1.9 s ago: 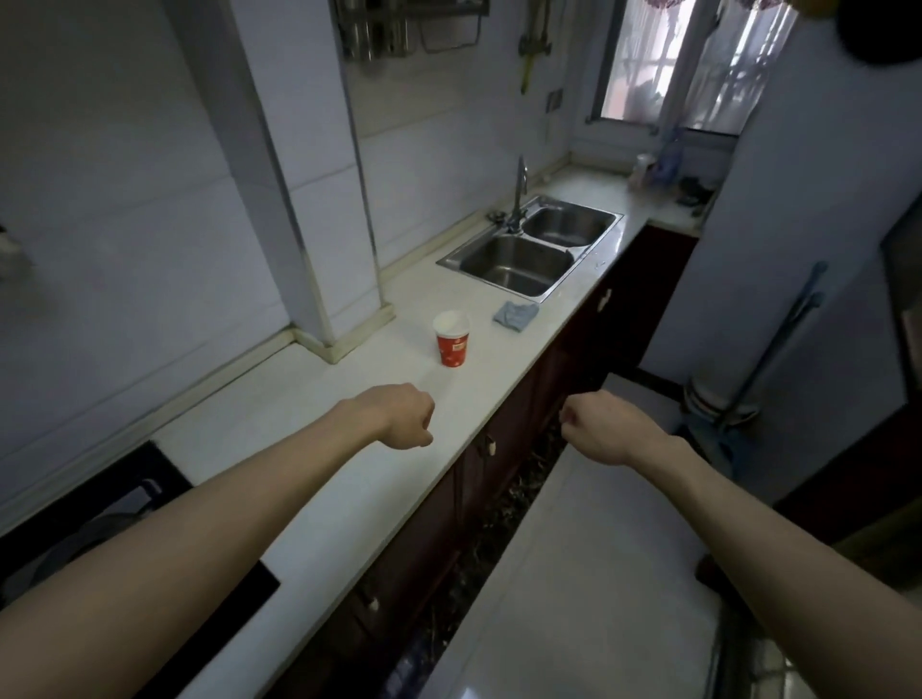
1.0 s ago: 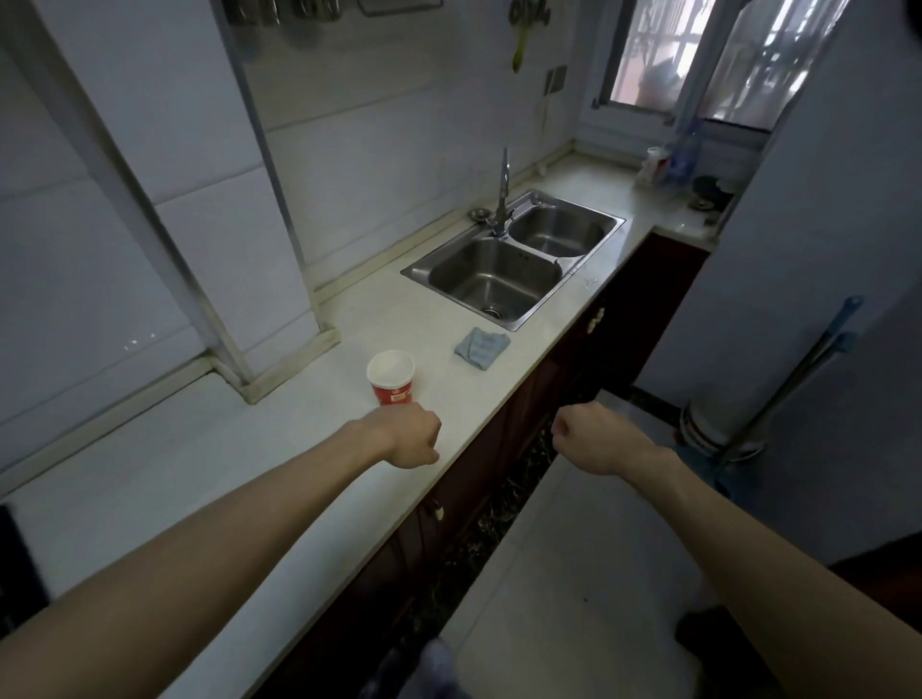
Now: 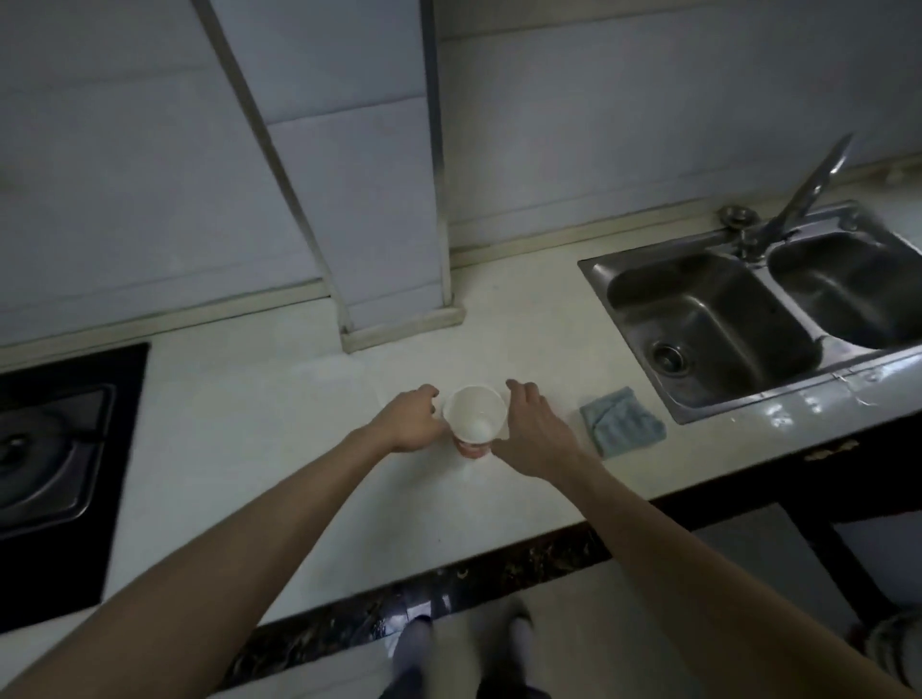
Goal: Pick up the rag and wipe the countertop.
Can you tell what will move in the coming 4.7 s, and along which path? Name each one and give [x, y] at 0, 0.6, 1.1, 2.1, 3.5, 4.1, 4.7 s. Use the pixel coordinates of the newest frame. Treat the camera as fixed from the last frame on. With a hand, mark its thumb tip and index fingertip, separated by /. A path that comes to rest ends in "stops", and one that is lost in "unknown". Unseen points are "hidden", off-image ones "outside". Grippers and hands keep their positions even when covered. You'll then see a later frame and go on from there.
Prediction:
red paper cup: [474, 421] [464, 423] [380, 404] [292, 299] [305, 307] stops
left hand: [449, 424]/[435, 394] [450, 429]/[453, 424] [350, 405]/[356, 410] [262, 303]/[269, 289] [581, 529]/[574, 502] [606, 524]/[590, 471] [611, 523]/[589, 490]
right hand: [487, 442]/[511, 381] [460, 448]/[484, 386] [370, 430]/[388, 364] [273, 317]/[304, 266] [657, 511]/[644, 478] [627, 484]/[618, 435] [628, 480]/[603, 423]

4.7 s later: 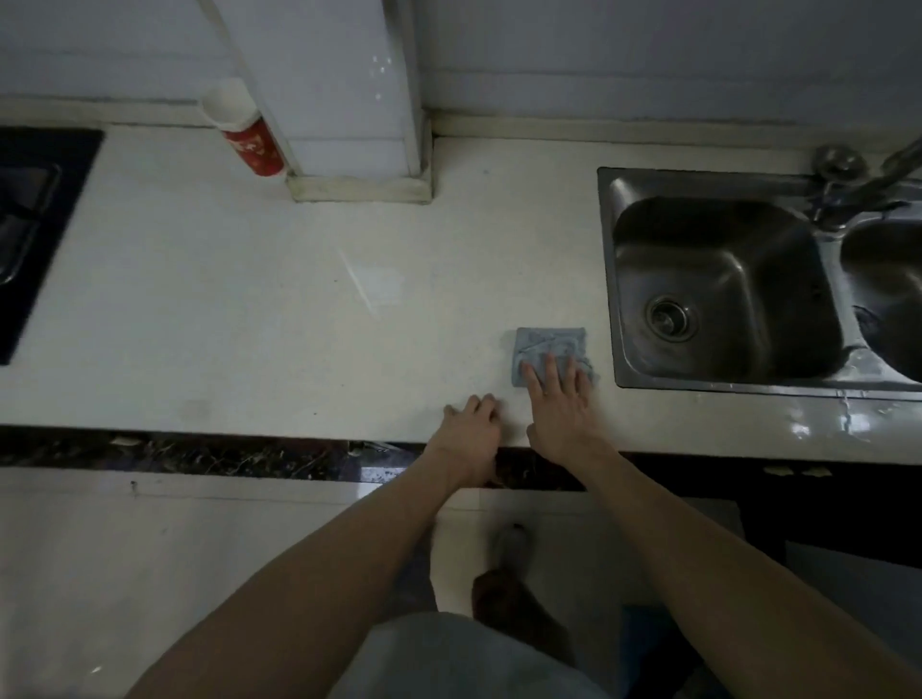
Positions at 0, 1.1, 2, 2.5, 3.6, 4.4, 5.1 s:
blue-grey folded rag: [552, 356] [567, 426] [583, 245] [580, 160] [468, 150] [596, 175] [466, 155]
left hand: [488, 455]/[486, 418] [488, 471]/[498, 411] [504, 321]/[512, 286] [501, 311]/[512, 271] [502, 305]/[512, 277] [491, 296]/[494, 271] [459, 313]/[463, 286]
right hand: [531, 421]/[530, 357] [535, 492]/[542, 425] [561, 287]/[563, 239] [558, 196]/[560, 153] [433, 183]/[443, 141] [577, 211]/[576, 175] [436, 187]/[439, 147]

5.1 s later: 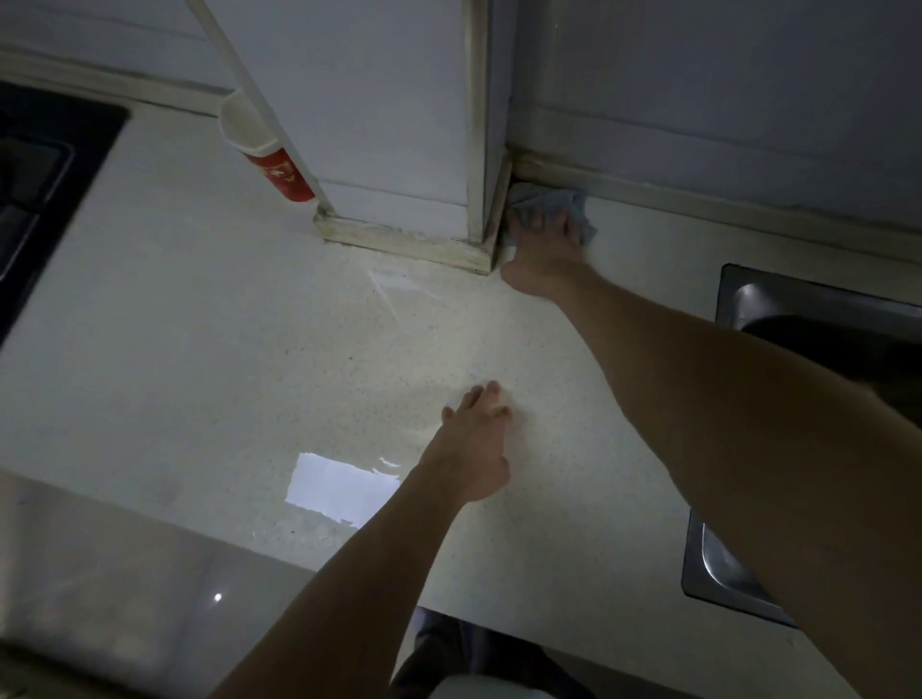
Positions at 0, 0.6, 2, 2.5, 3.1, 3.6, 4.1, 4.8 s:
blue-grey folded rag: [547, 213] [525, 302] [527, 523] [558, 311] [663, 286] [620, 463] [459, 607] [382, 556]
left hand: [493, 448]/[507, 401] [459, 513]/[473, 462] [404, 597]/[431, 548] [464, 482]/[486, 433] [468, 448]/[490, 411] [451, 614]/[480, 559] [320, 672]/[333, 589] [260, 629]/[287, 582]
right hand: [499, 259]/[514, 203] [486, 361]/[489, 295] [476, 577]/[498, 500] [519, 369]/[529, 300] [626, 339]/[634, 273] [582, 528]/[588, 450] [397, 662]/[428, 579] [331, 612]/[354, 530]

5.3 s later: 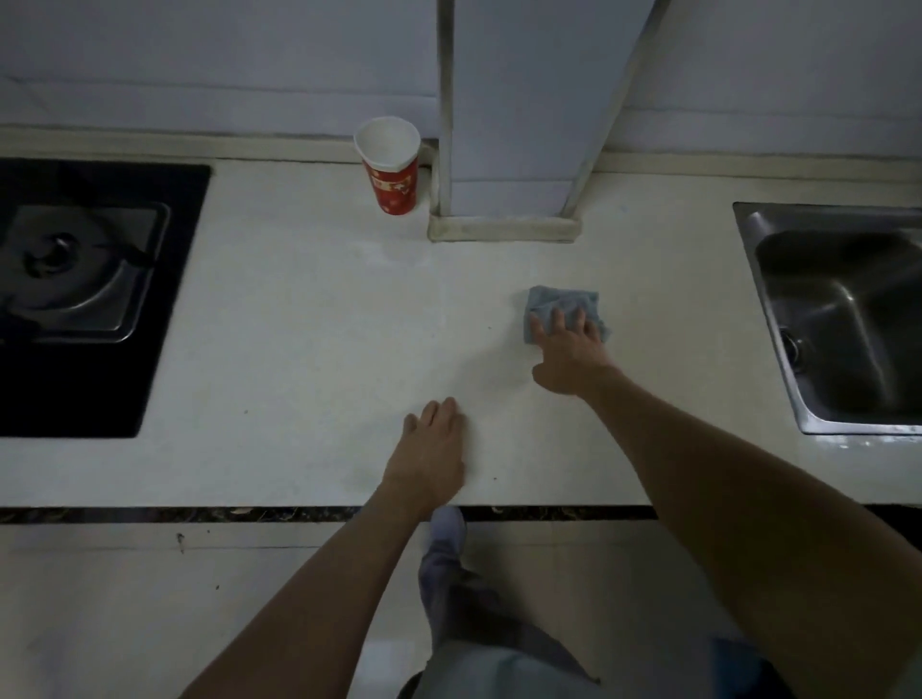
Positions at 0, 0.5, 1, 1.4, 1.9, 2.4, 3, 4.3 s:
blue-grey folded rag: [563, 316] [558, 250] [447, 258] [473, 280] [484, 359] [534, 464] [386, 448] [384, 233]
left hand: [450, 456]/[454, 414] [425, 415]/[437, 375] [406, 438]/[421, 394] [384, 460]/[399, 419] [374, 533]/[393, 488] [343, 541]/[361, 483] [302, 527]/[315, 497] [290, 408]/[313, 369]
right hand: [536, 366]/[534, 311] [520, 285]/[536, 239] [417, 307]/[423, 256] [455, 335]/[445, 284] [441, 404]/[454, 352] [492, 517]/[512, 454] [353, 510]/[360, 440] [362, 286]/[363, 231]

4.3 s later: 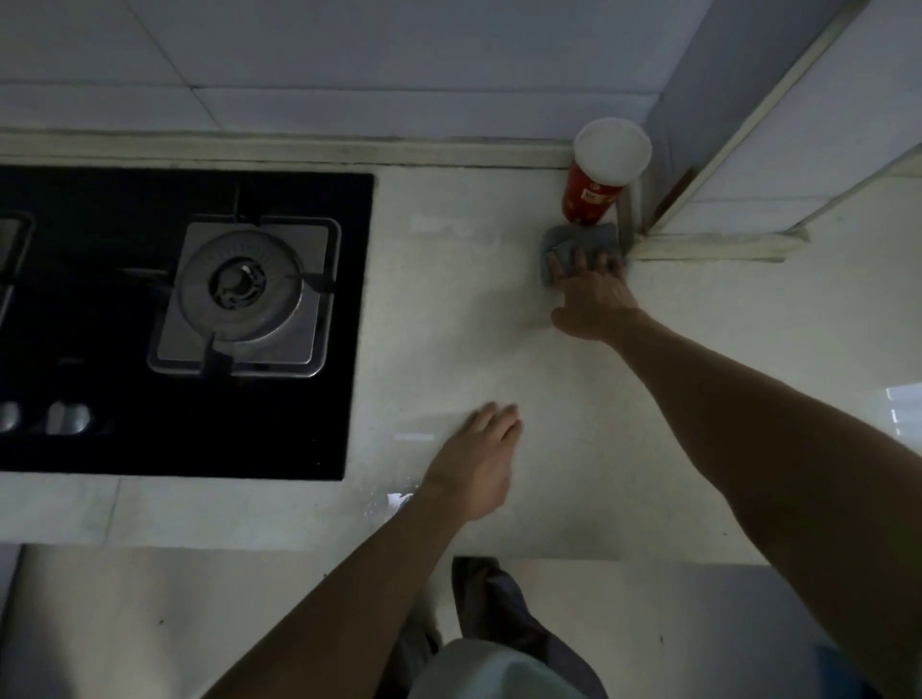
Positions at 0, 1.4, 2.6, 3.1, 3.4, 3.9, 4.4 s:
blue-grey folded rag: [582, 254] [513, 427] [516, 180] [453, 179] [406, 178] [486, 196] [410, 200]
left hand: [508, 456]/[520, 409] [421, 497]/[441, 468] [446, 355]/[451, 316] [411, 377]/[410, 335] [409, 386]/[408, 339] [407, 381]/[409, 337] [409, 388]/[405, 339]
right hand: [553, 312]/[552, 249] [470, 480]/[485, 414] [491, 228]/[491, 176] [418, 229]/[425, 177] [382, 237]/[372, 187] [456, 245]/[470, 201] [405, 259]/[386, 207]

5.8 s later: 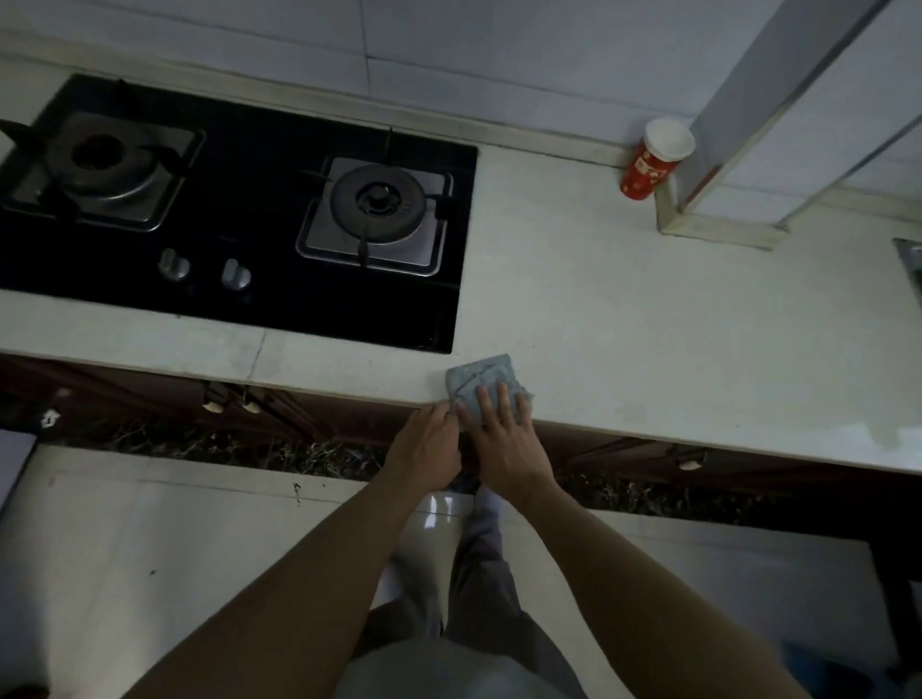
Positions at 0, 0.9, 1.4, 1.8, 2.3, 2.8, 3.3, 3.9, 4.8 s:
blue-grey folded rag: [486, 388] [544, 258] [536, 170] [559, 169] [576, 237] [592, 379] [586, 395] [526, 329] [646, 241]
left hand: [456, 438]/[461, 404] [518, 333]/[516, 298] [521, 329]/[507, 301] [515, 322]/[511, 298] [511, 330]/[514, 299] [516, 439]/[521, 406] [471, 436]/[489, 391] [463, 413]/[481, 385] [627, 349]/[632, 331]
right hand: [476, 452]/[463, 399] [520, 305]/[521, 257] [522, 213]/[514, 171] [548, 208]/[538, 168] [561, 286]/[554, 236] [579, 439]/[572, 380] [545, 437]/[564, 384] [485, 379]/[501, 324] [629, 286]/[622, 238]

